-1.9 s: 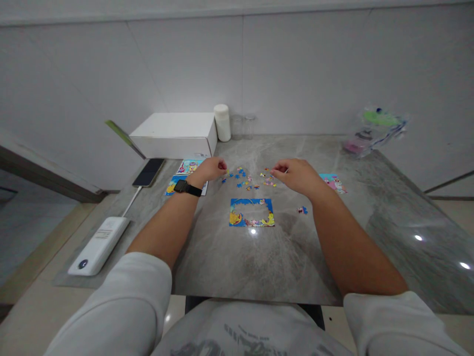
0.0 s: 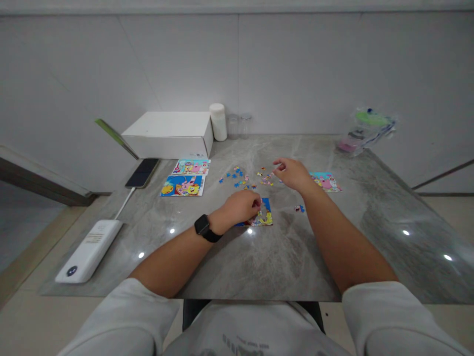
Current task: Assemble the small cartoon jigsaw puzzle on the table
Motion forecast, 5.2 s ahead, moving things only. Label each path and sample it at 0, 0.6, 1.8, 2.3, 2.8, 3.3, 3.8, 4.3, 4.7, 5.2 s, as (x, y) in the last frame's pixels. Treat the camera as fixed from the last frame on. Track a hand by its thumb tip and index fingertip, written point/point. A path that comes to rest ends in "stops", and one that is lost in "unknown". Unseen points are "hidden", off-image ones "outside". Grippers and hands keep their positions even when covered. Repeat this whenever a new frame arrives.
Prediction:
small yellow patterned jigsaw piece: (261, 175) (258, 176) (266, 212) (264, 214) (265, 213) (265, 215) (264, 215) (264, 213) stops
small pink and yellow jigsaw piece: hidden hidden (281, 181) (281, 181) (281, 181) (281, 181) (281, 181) (281, 181) (281, 181) (271, 183)
left hand: (258, 208)/(258, 208) (248, 185)/(244, 182) (263, 240)/(264, 230) (262, 241)/(265, 231) (262, 241)/(265, 231) (261, 237)/(264, 229) (261, 228)/(260, 219) (259, 228)/(260, 217) (249, 216)/(248, 212) (247, 213)/(246, 208)
right hand: (274, 171)/(273, 165) (260, 175)/(259, 174) (269, 216)/(265, 216) (268, 216)/(265, 215) (269, 213)/(267, 211) (267, 218)/(267, 216) (266, 218)/(266, 216) (267, 216)/(265, 215) (281, 190)/(279, 188) (272, 187)/(272, 187)

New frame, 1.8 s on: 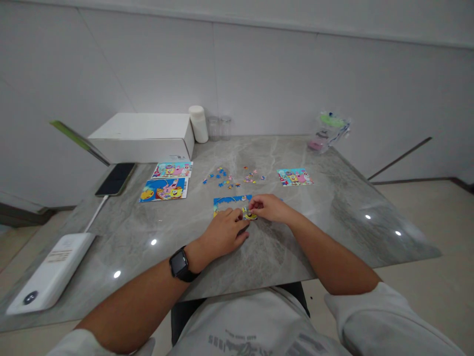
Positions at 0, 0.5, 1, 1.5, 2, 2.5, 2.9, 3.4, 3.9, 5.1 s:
small pink and yellow jigsaw piece: (262, 178) (262, 178) (262, 178) (262, 178) (262, 178) (262, 178) (262, 178) (253, 180) (253, 179) (249, 194)
left hand: (248, 234)/(249, 225) (248, 235)/(250, 225) (248, 235)/(250, 225) (247, 231)/(249, 223) (246, 223)/(245, 215) (245, 223)/(245, 213) (234, 212)/(233, 209) (232, 210)/(231, 206) (233, 211)/(233, 206) (242, 222)/(245, 215)
right hand: (253, 212)/(249, 211) (252, 211)/(249, 211) (253, 208)/(251, 207) (251, 213)/(251, 212) (250, 213)/(250, 212) (251, 212)/(250, 211) (263, 187)/(261, 185) (254, 184)/(255, 185) (251, 179)/(252, 175) (250, 196)/(250, 195)

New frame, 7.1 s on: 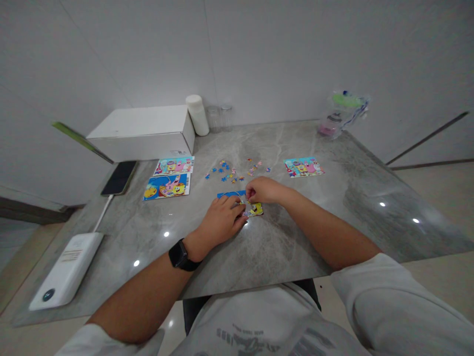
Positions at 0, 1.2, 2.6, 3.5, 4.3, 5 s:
left hand: (246, 218)/(246, 209) (245, 218)/(245, 214) (249, 228)/(249, 221) (256, 228)/(256, 215) stops

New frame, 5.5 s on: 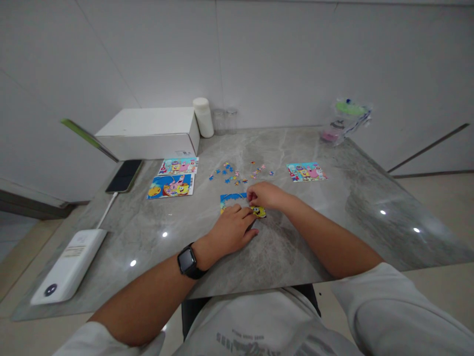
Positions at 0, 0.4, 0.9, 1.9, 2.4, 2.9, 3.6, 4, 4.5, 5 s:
small blue and yellow jigsaw piece: (236, 183) (236, 183) (236, 183) (231, 180) (234, 185) (228, 200) (225, 205) stops
left hand: (258, 232)/(258, 219) (257, 231)/(258, 219) (256, 230)/(255, 222) (251, 217)/(250, 211) (212, 190)/(216, 186) (224, 216)/(222, 206) (224, 218)/(222, 210) (223, 215)/(227, 213) (218, 207)/(220, 207) (213, 203)/(213, 203)
right hand: (251, 204)/(249, 202) (253, 203)/(250, 203) (260, 176)/(259, 176) (234, 180)/(231, 179) (238, 185)/(236, 184) (232, 202)/(229, 202) (230, 205)/(227, 205) (238, 187)/(236, 189) (249, 171)/(247, 171) (230, 181)/(227, 180)

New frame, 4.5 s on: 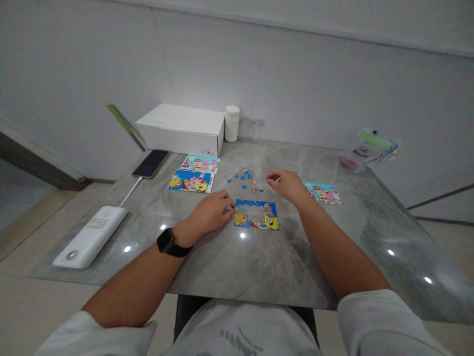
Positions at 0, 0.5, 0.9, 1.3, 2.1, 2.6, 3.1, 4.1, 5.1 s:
small blue jigsaw piece: (244, 187) (244, 186) (248, 183) (260, 190) (241, 205) stops
left hand: (234, 210)/(235, 210) (230, 205)/(229, 205) (231, 206)/(232, 205) (235, 210)/(238, 208) (238, 220)/(240, 220) (239, 220)/(240, 221) (238, 219)/(240, 220) (244, 214)/(246, 208) (239, 208)/(239, 206)
right hand: (268, 181)/(266, 180) (246, 187)/(244, 185) (249, 186)/(245, 184) (260, 192)/(263, 189) (243, 205)/(242, 206) (243, 205)/(242, 205) (246, 199)/(244, 200) (266, 178)/(263, 179) (243, 181)/(243, 179)

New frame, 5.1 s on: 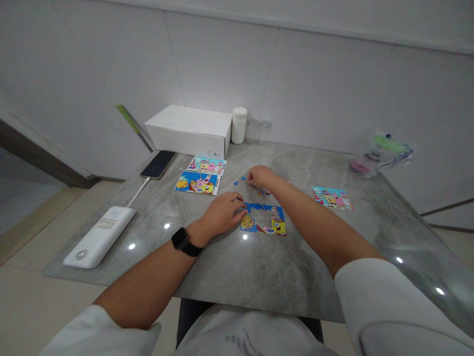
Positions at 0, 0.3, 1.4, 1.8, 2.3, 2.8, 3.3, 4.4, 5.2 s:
small pink jigsaw piece: (300, 190) (300, 190) (300, 190) (295, 196) hidden hidden (339, 239) (307, 241) (303, 235)
left hand: (246, 212)/(247, 210) (244, 209)/(245, 207) (243, 206)/(245, 206) (243, 206)/(245, 205) (248, 207)/(251, 205) (269, 209)/(265, 211) (263, 214)/(261, 216) (265, 231)/(263, 228) (264, 230)/(260, 227)
right hand: (250, 184)/(250, 182) (258, 176)/(259, 176) (285, 196)/(278, 196) (284, 198)/(278, 196) (281, 201)/(281, 197) (276, 212)/(277, 210) (270, 217)/(268, 217) (268, 223)/(264, 224) (266, 225)/(262, 223)

